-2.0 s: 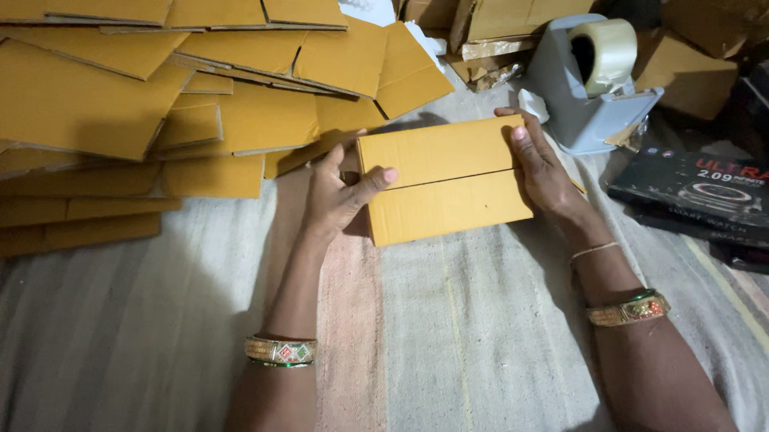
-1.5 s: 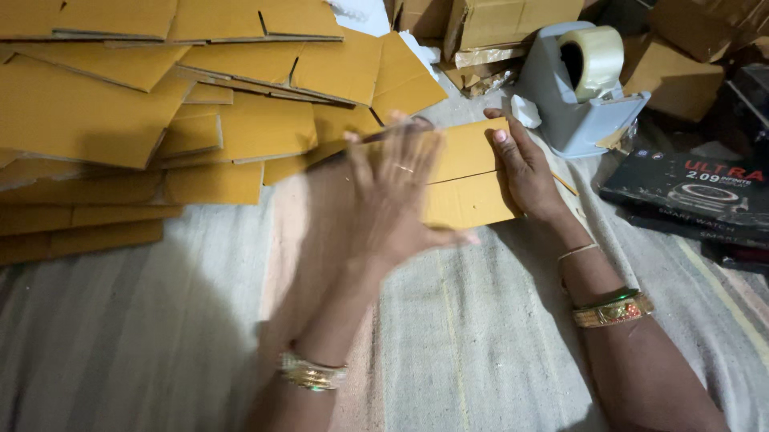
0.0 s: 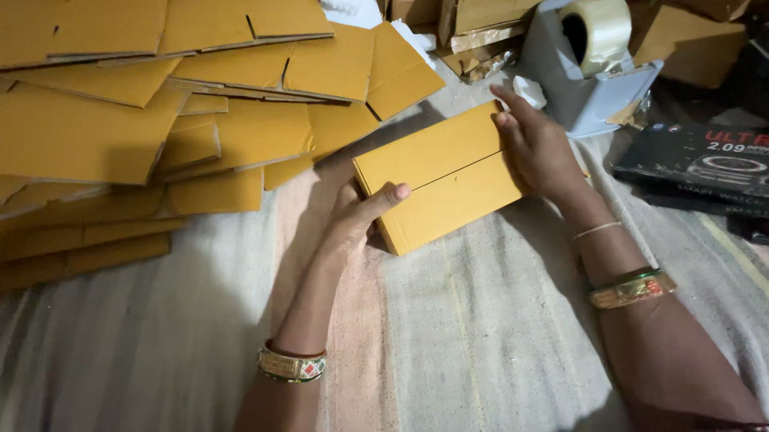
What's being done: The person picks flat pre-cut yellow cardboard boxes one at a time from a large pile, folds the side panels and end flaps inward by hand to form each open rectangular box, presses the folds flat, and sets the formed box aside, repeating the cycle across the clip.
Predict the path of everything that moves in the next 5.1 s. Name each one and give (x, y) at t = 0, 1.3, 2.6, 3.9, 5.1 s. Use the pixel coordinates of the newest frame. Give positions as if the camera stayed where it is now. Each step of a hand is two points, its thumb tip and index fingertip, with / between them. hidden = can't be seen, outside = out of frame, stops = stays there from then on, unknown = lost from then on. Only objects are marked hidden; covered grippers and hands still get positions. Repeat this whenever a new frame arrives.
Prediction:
folded yellow cardboard box: (442, 176) (443, 174) (433, 187) (433, 196) (431, 184)
left hand: (402, 190)/(396, 169) (395, 189)/(395, 179) (412, 202)/(404, 173) (424, 213)/(418, 182) (524, 215)/(502, 93)
right hand: (498, 119)/(496, 86) (403, 174)/(389, 135) (466, 120)/(462, 110) (461, 117)/(459, 121) (521, 101)/(493, 104)

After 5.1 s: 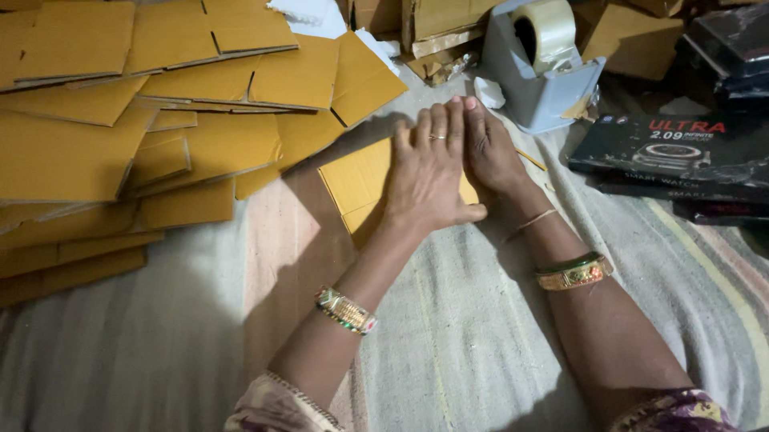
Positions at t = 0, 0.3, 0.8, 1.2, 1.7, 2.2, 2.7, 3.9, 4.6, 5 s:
folded yellow cardboard box: (394, 186) (410, 177) (406, 178) (429, 194) (435, 200) (424, 204) (431, 200) (418, 188) (409, 194) hidden
left hand: (482, 210)/(450, 98) (455, 220)/(390, 118) (379, 203)/(361, 166) (399, 222)/(407, 208) (417, 305)/(409, 219) (513, 209)/(453, 129) (472, 234)/(413, 151) (369, 207)/(346, 187) (366, 199)/(347, 186) outside
right hand: (472, 103)/(448, 106) (466, 101)/(447, 114) (478, 97)/(451, 99) (474, 122)/(453, 125) (462, 140)/(454, 135) (470, 141)/(457, 136) (465, 141)/(451, 135) (369, 197)/(359, 156) (464, 115)/(462, 106) (456, 116)/(466, 99)

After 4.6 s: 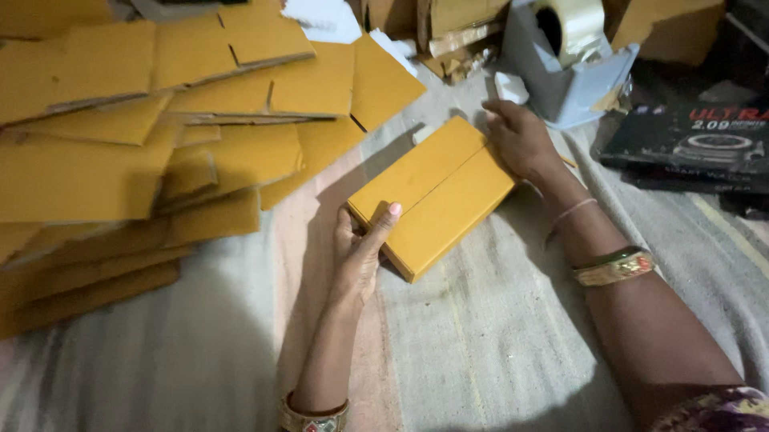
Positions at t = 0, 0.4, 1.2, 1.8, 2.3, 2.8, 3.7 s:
flat yellow cardboard box blank: (344, 128) (344, 128) (348, 127) (348, 119) (366, 25) (253, 10) (458, 165)
small white paper scrap: (422, 134) (422, 134) (422, 134) (422, 134) (422, 134) (477, 56) (503, 72)
left hand: (391, 207)/(370, 193) outside (350, 149)/(342, 127) (343, 132)/(336, 111) (327, 83)/(317, 60) (223, 54)/(211, 39) (435, 145)/(425, 117)
right hand: (487, 114)/(484, 105) (479, 115)/(488, 97) (456, 145)/(460, 121) (407, 154)/(423, 133) (366, 191)/(354, 169) (471, 84)/(476, 53) (601, 62)/(568, 95)

